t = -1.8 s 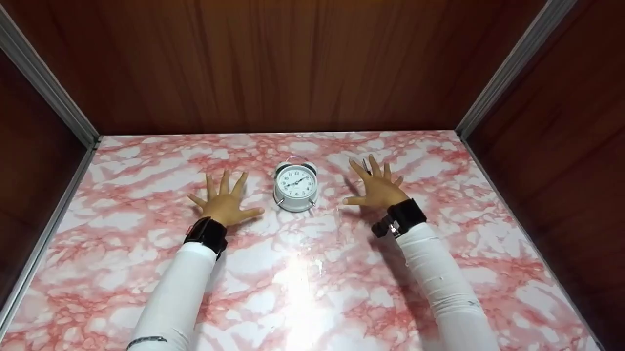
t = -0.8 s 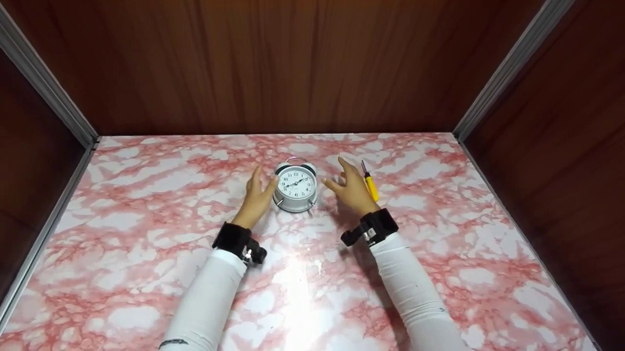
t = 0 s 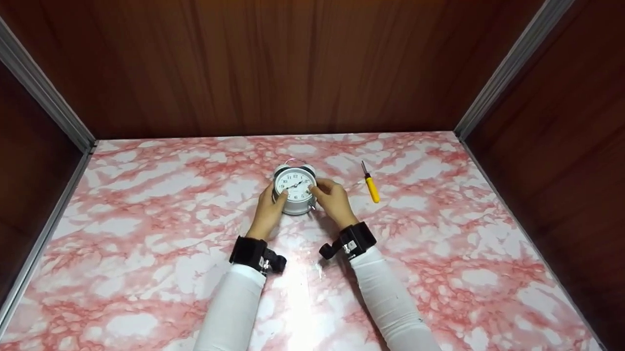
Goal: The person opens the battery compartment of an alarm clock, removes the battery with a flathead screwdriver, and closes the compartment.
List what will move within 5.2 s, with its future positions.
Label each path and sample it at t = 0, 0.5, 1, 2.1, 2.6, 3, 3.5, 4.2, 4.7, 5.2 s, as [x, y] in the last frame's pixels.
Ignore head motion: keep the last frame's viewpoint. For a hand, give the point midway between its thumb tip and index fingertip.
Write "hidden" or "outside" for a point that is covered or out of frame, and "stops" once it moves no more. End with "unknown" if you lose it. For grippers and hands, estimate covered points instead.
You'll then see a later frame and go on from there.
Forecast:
white twin-bell alarm clock: [295, 189] [295, 188] [295, 188] [296, 187] [296, 186] [297, 184] [301, 180] stops

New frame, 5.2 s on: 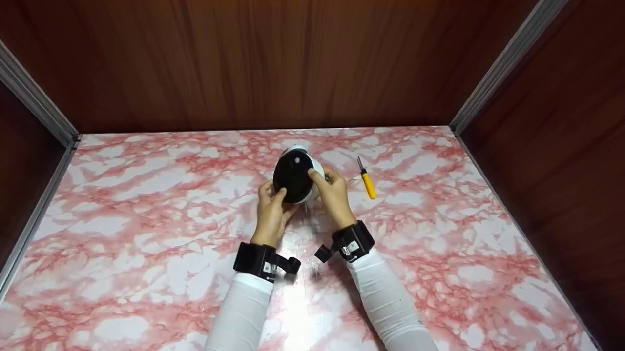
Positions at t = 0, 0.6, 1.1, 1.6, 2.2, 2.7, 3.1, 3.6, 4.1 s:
left hand: [285, 182] [279, 182] [276, 182] [278, 179] [279, 179] [280, 180] [279, 181] [279, 173] [288, 156]
right hand: [316, 168] [314, 169] [318, 176] [318, 178] [319, 183] [319, 179] [320, 176] [312, 179] [309, 187]

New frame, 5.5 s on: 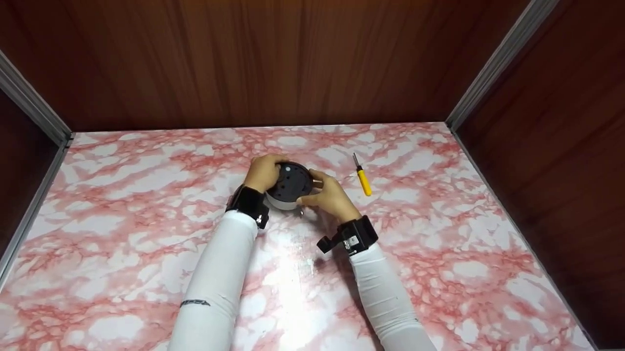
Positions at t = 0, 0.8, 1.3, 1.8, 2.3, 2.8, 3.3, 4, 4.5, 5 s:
white twin-bell alarm clock: [289, 185] [285, 185] [286, 189] [289, 194] [291, 197] stops
left hand: [288, 159] [272, 163] [270, 171] [274, 187] [281, 188] [285, 189] stops
right hand: [308, 182] [311, 179] [314, 178] [315, 173] [312, 172] [311, 170] [308, 169] [304, 171] [294, 182] [295, 184]

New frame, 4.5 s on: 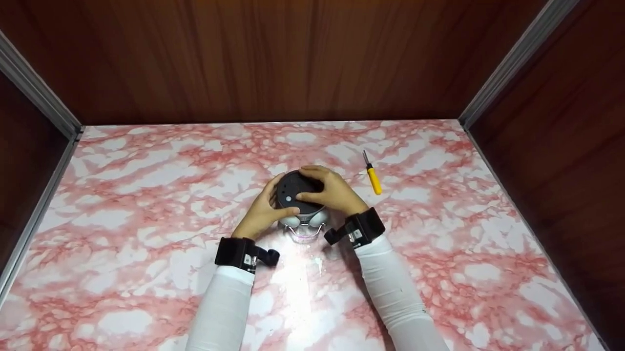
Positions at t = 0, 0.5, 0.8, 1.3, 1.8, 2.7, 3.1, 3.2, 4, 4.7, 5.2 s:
black battery cover: [304, 179] [305, 179] [305, 179] [304, 179] [305, 180] [304, 179] [303, 179] [303, 179] [303, 178] [303, 176] [319, 169]
right hand: [303, 180] [304, 181] [304, 182] [304, 182] [305, 183] [307, 172] [308, 173] [309, 173] [309, 173] [312, 169] [328, 161]

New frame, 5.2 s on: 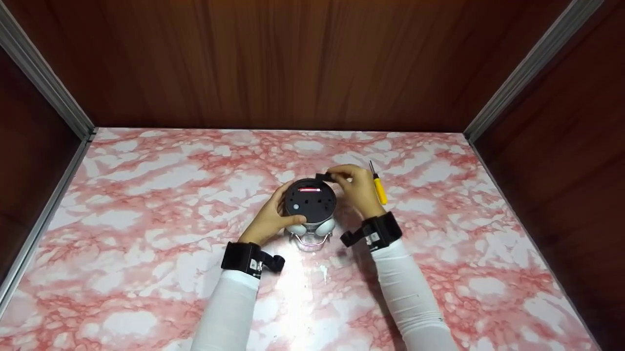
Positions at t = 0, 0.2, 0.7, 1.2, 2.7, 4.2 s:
black battery cover: [326, 177] [338, 175] [367, 170] [390, 169] [405, 177] [403, 177]
right hand: [335, 169] [348, 167] [376, 162] [400, 160] [414, 169] [415, 169]

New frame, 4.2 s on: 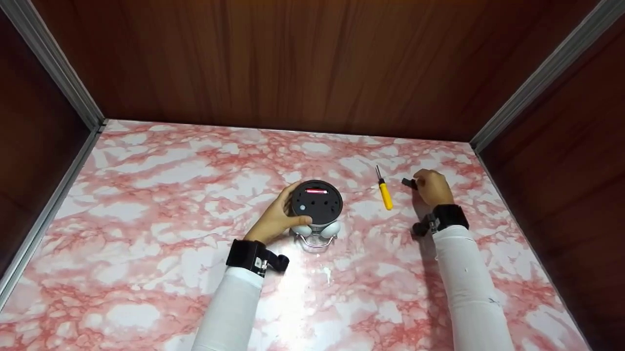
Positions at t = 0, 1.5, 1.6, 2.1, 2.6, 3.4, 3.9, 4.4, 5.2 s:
yellow-handled screwdriver: [384, 188] [379, 190] [379, 190] [376, 191] [378, 189] [374, 184] [362, 185] [346, 186] [323, 181]
right hand: [421, 176] [388, 189] [388, 190] [388, 188] [391, 182] [395, 159] [400, 153] [400, 154] [380, 153]

